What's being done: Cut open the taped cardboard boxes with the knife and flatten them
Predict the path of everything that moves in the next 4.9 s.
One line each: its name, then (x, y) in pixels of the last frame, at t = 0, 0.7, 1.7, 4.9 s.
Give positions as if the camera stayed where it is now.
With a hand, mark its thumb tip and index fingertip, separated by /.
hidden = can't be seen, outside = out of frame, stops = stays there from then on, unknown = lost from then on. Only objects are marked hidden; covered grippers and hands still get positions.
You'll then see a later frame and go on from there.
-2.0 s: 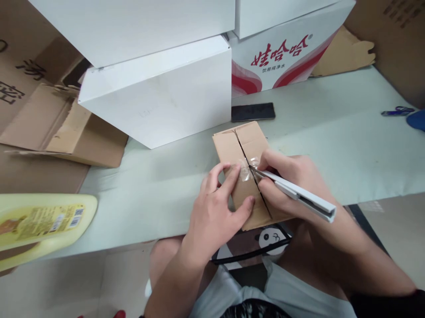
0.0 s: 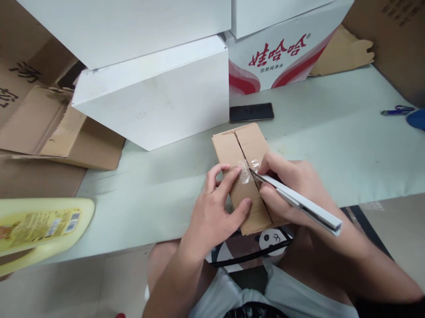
white utility knife: (299, 202) (299, 218) (296, 203) hidden

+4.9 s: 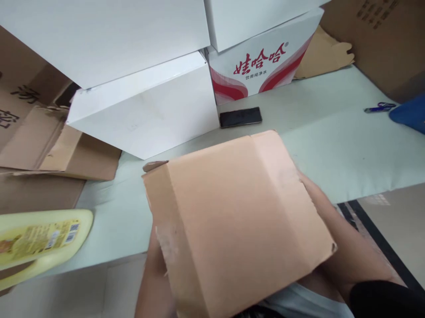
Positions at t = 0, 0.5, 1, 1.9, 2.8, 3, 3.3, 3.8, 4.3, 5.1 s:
small taped brown cardboard box: hidden (197, 194) (215, 163) (224, 168) (217, 166) (216, 164) (219, 169) (216, 164) stops

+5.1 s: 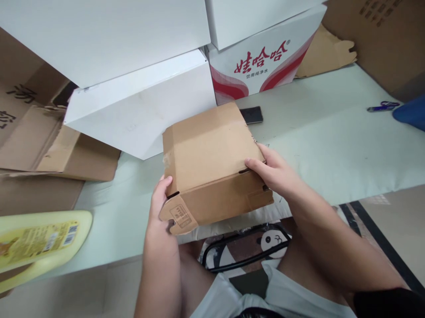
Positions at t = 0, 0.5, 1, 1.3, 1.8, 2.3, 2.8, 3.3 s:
small taped brown cardboard box: (215, 167) (215, 167) (213, 166) (207, 160) (200, 153) (213, 169) (210, 178) (211, 156)
left hand: (175, 175)/(176, 173) (174, 174)/(176, 173) (172, 174)/(175, 171) (174, 173)/(172, 168) (166, 177)/(151, 159) (173, 184)/(170, 171) (169, 173)/(163, 169) (180, 181)/(175, 173)
right hand: (242, 160)/(240, 155) (240, 161)/(236, 155) (241, 161)/(237, 155) (239, 163)/(240, 159) (244, 155)/(251, 153) (243, 157)/(240, 149) (237, 169)/(233, 160) (244, 152)/(242, 144)

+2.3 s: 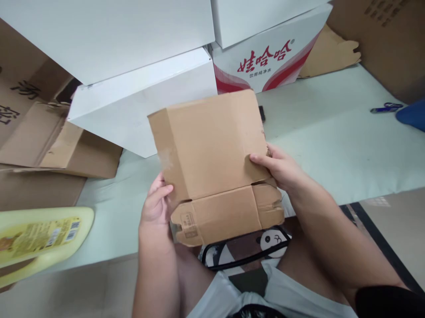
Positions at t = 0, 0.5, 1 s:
small taped brown cardboard box: (216, 168) (212, 177) (214, 154)
left hand: (176, 182)/(172, 169) (172, 171)/(166, 167) (182, 179)/(177, 171)
right hand: (246, 156)/(242, 148) (240, 168)/(235, 159) (247, 151)/(245, 143)

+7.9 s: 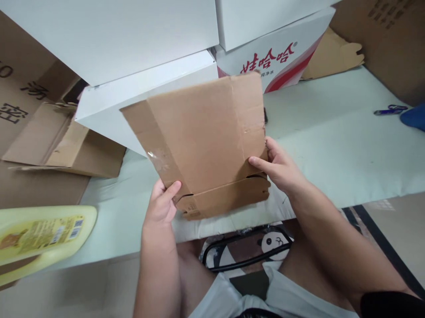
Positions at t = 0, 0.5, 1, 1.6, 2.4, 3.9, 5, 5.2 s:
small taped brown cardboard box: (206, 148) (200, 136) (207, 158) (161, 132) outside hidden (334, 62) (334, 62)
small taped brown cardboard box: (69, 141) (69, 141) (69, 141) (69, 141) (69, 141) (37, 187) (167, 220) (179, 211)
left hand: (182, 181)/(177, 172) (192, 186)/(180, 167) (187, 188)/(184, 175) (161, 172)/(159, 166) (199, 186)/(182, 199) (91, 214)/(95, 230) outside/(8, 280) (155, 229)/(166, 188)
right hand: (246, 157)/(248, 144) (247, 166)/(247, 153) (248, 171)/(243, 151) (249, 168)/(237, 152) (397, 103)/outside (25, 181)/(16, 174) (179, 262)/(199, 245) (188, 251)/(201, 231)

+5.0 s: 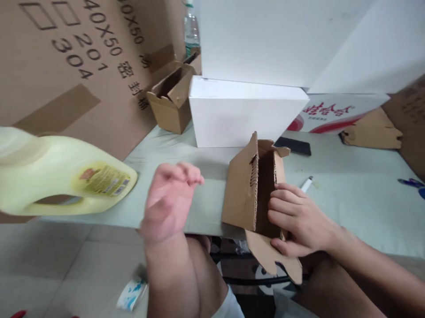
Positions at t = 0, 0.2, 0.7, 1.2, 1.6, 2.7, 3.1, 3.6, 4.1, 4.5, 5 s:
white utility knife: (306, 185) (306, 185) (306, 185) (306, 185) (306, 185) (306, 185) (306, 185) (299, 189) (344, 167) (349, 171) (356, 167)
small taped brown cardboard box: (258, 199) (282, 192) (310, 172) (330, 191) (302, 193) (305, 165) (315, 187) (298, 190) (302, 190) stops
left hand: (173, 200)/(182, 192) (277, 198)/(268, 171) (267, 186)/(263, 181) (280, 209)/(285, 213) (255, 179)/(259, 165) (260, 175)/(259, 181) (277, 186)/(273, 174) (277, 192)/(278, 182) (281, 192)/(284, 182) stops
right hand: (269, 237)/(276, 230) (276, 230)/(277, 220) (307, 216)/(312, 217) (325, 181)/(331, 155) (333, 195)/(317, 181) (344, 183)/(323, 162) (310, 205)/(296, 201) (306, 187)/(296, 184) (335, 171)/(335, 170) (339, 177)/(350, 179) (347, 173)/(357, 155)

